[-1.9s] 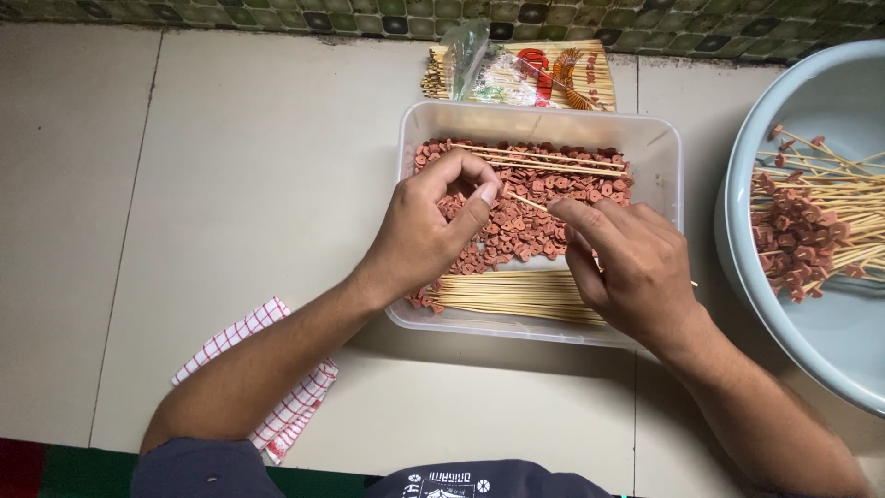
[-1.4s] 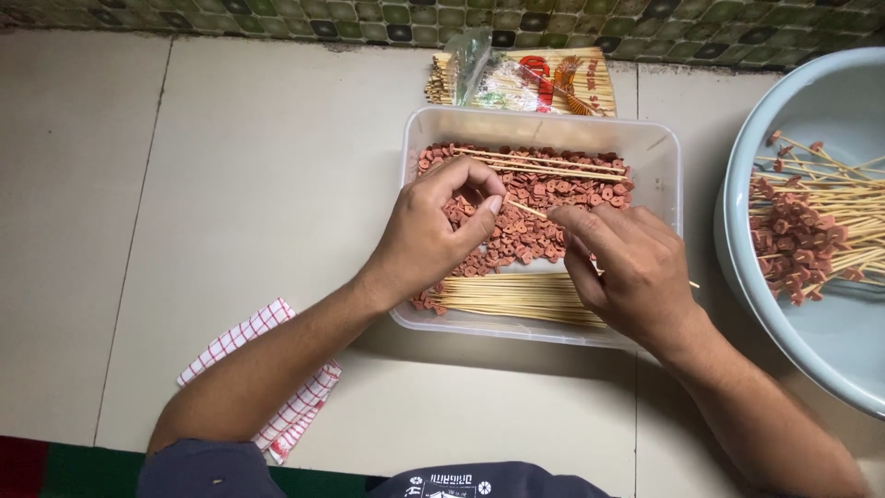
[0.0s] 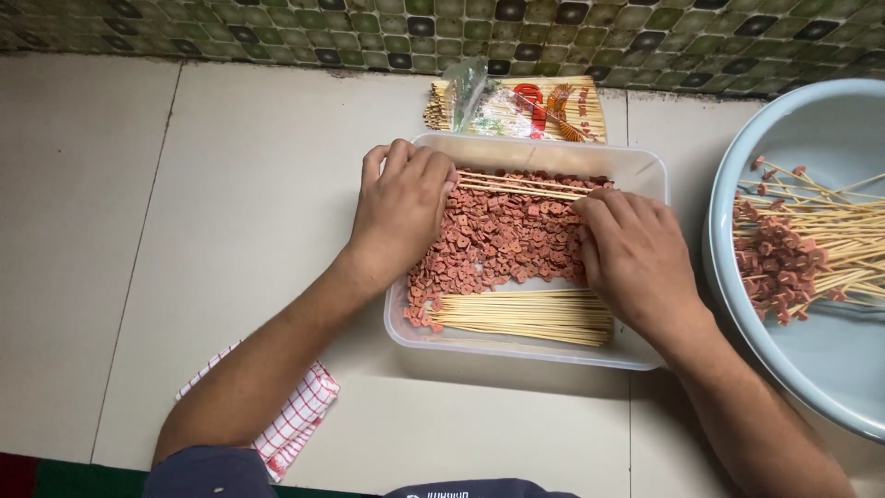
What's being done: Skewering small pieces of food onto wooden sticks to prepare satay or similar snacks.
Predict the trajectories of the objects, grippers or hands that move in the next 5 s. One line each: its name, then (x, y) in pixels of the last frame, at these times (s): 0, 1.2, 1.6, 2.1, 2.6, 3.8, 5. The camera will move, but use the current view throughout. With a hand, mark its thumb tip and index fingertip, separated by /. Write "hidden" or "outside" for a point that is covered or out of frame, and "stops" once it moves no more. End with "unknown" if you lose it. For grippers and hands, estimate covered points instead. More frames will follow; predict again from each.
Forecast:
left hand: (447, 184)/(448, 182) (429, 182)/(454, 165) (446, 187)/(447, 182) (448, 193)/(443, 184) (454, 188)/(454, 173) (482, 304)/(485, 277) (501, 270)/(495, 260)
right hand: (585, 227)/(578, 209) (609, 215)/(572, 212) (592, 227)/(566, 218) (578, 234)/(564, 207) (574, 232)/(562, 200) (544, 300)/(546, 294) (540, 273)/(549, 264)

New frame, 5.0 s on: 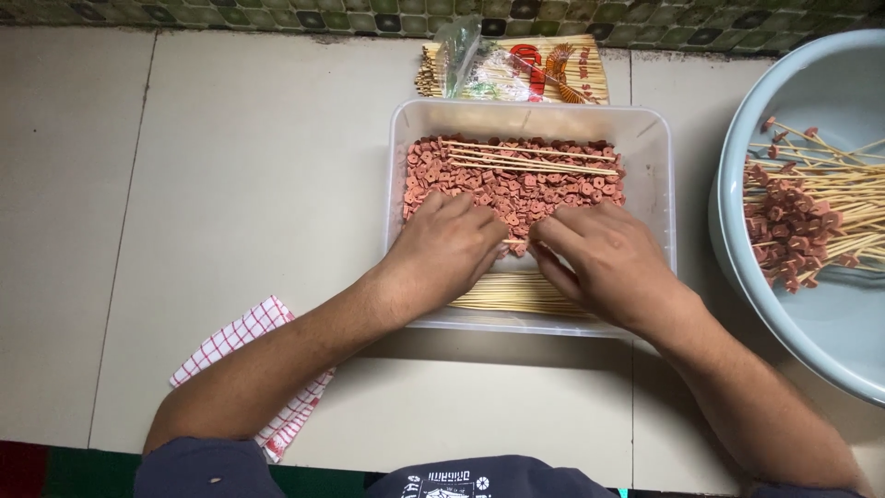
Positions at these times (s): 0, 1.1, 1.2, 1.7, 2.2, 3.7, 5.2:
wooden skewer: (560, 245) (607, 238) (607, 234) stops
left hand: (497, 248)/(490, 238) (469, 222)/(478, 210) (457, 219)/(470, 201) (450, 220)/(457, 211) (477, 226)/(479, 212) (501, 213)/(513, 189) (498, 209)/(500, 178)
right hand: (538, 251)/(546, 241) (558, 225)/(544, 221) (566, 221)/(553, 216) (564, 224)/(555, 218) (560, 216)/(552, 212) (563, 215)/(560, 209) (558, 212)/(552, 208)

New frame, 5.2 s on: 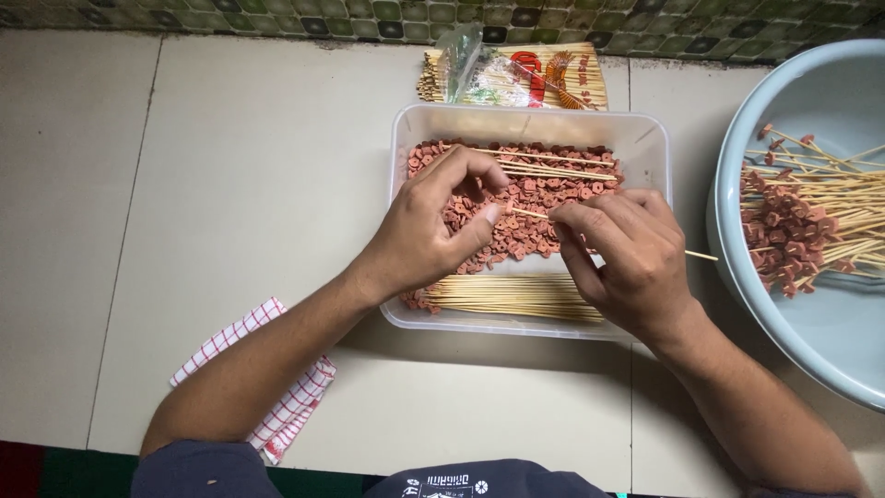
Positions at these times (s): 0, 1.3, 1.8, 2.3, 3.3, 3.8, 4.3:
wooden skewer: (608, 234) (532, 171) (527, 173) (526, 173) (525, 174) stops
small sausage slice: (506, 209) (448, 154) hidden hidden hidden hidden hidden
left hand: (503, 213)/(505, 183) (437, 151)/(437, 151) (429, 169)/(435, 171) (412, 158)/(447, 129) (433, 168)/(439, 171) (437, 169)/(439, 174) (466, 172)/(472, 156)
right hand: (561, 216)/(556, 213) (610, 185)/(597, 181) (571, 205)/(572, 189) (579, 198)/(569, 181) (578, 205)/(564, 190) (570, 207)/(561, 188) (575, 203)/(564, 180)

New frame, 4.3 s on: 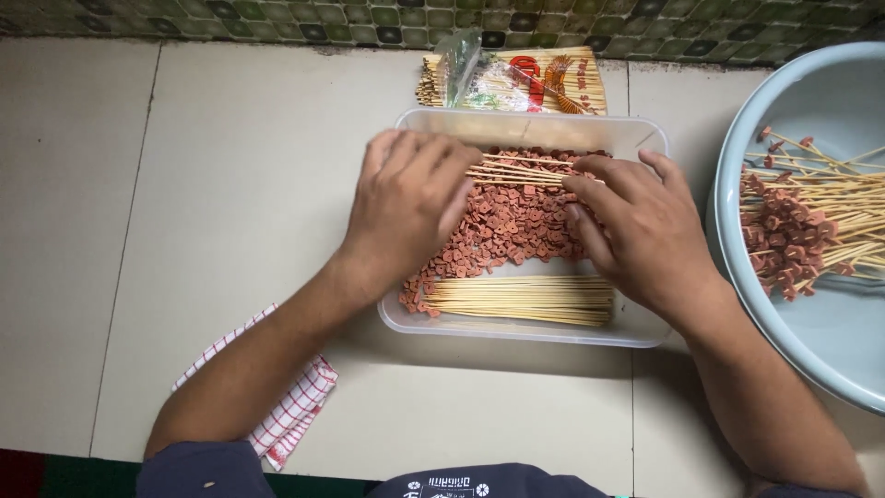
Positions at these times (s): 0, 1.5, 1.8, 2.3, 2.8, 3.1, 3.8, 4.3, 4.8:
wooden skewer: hidden hidden hidden (576, 259) (597, 243) (610, 248) (606, 251) (603, 245) (600, 246)
left hand: (467, 176)/(473, 160) (478, 297)/(481, 273) (479, 292)/(480, 273) (502, 241)/(501, 229) (501, 219)/(504, 203) (461, 233)/(477, 212) (458, 239)/(466, 231) (492, 210)/(508, 202) (490, 198)/(508, 188)
right hand: (575, 206)/(563, 184) (544, 291)/(541, 280) (545, 286)/(539, 276) (539, 253)/(534, 240) (559, 228)/(547, 218) (564, 226)/(553, 215) (561, 234)/(549, 223) (564, 219)/(553, 211) (556, 224)/(548, 219)

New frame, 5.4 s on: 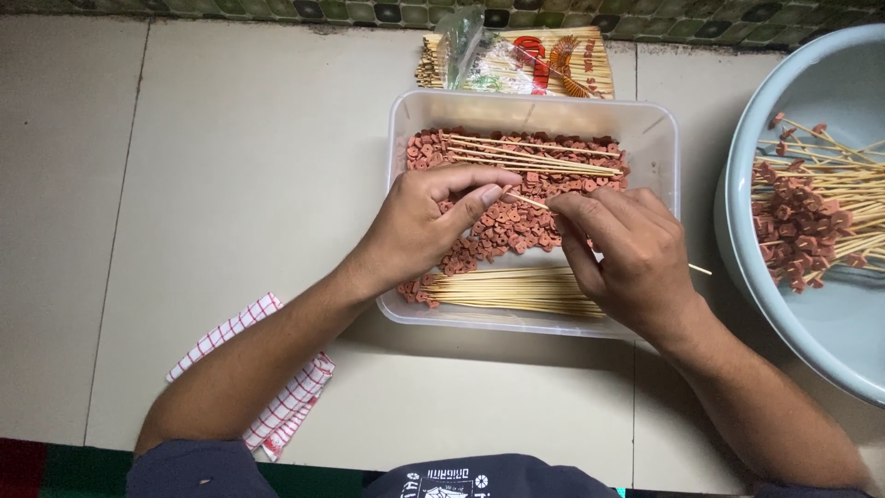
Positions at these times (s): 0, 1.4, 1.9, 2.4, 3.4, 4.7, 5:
wooden skewer: (606, 232) (607, 235) (606, 231) (611, 214) (529, 170) stops
left hand: (489, 193)/(515, 182) (503, 205)/(518, 176) (498, 206)/(505, 193) (492, 202)/(496, 194) (422, 178)/(424, 161) stops
right hand: (563, 217)/(555, 206) (557, 215)/(551, 209) (557, 214)/(550, 206) (574, 207)/(561, 188) (585, 212)/(577, 175) (578, 208)/(575, 172) (589, 204)/(576, 162)

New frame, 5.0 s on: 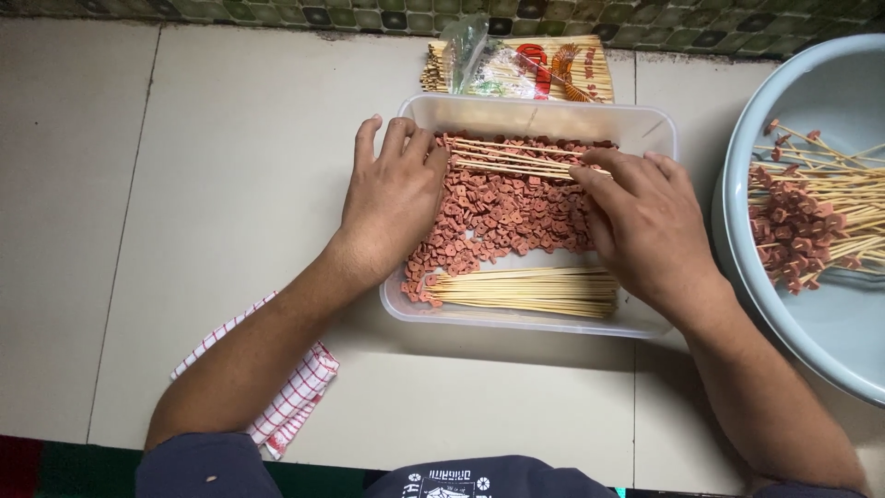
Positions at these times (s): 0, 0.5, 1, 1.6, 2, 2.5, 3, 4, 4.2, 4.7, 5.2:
wooden skewer: hidden hidden hidden hidden hidden hidden (524, 271) (619, 237) stops
left hand: (432, 177)/(429, 161) (436, 177)/(432, 157) (502, 251)/(501, 234) (485, 291)/(485, 260) (480, 292)/(480, 266) (478, 288)/(483, 266) (493, 274)/(491, 256) (469, 236)/(480, 222) (453, 245)/(469, 234) (450, 238)/(462, 228) (472, 236)/(482, 232)
right hand: (594, 206)/(581, 164) (585, 207)/(579, 174) (556, 246)/(541, 232) (548, 282)/(542, 269) (548, 282)/(546, 274) (553, 281)/(545, 273) (545, 272)/(542, 265) (564, 222)/(557, 215) (564, 227)/(558, 222) (563, 236)/(557, 228) (568, 221)/(558, 214)

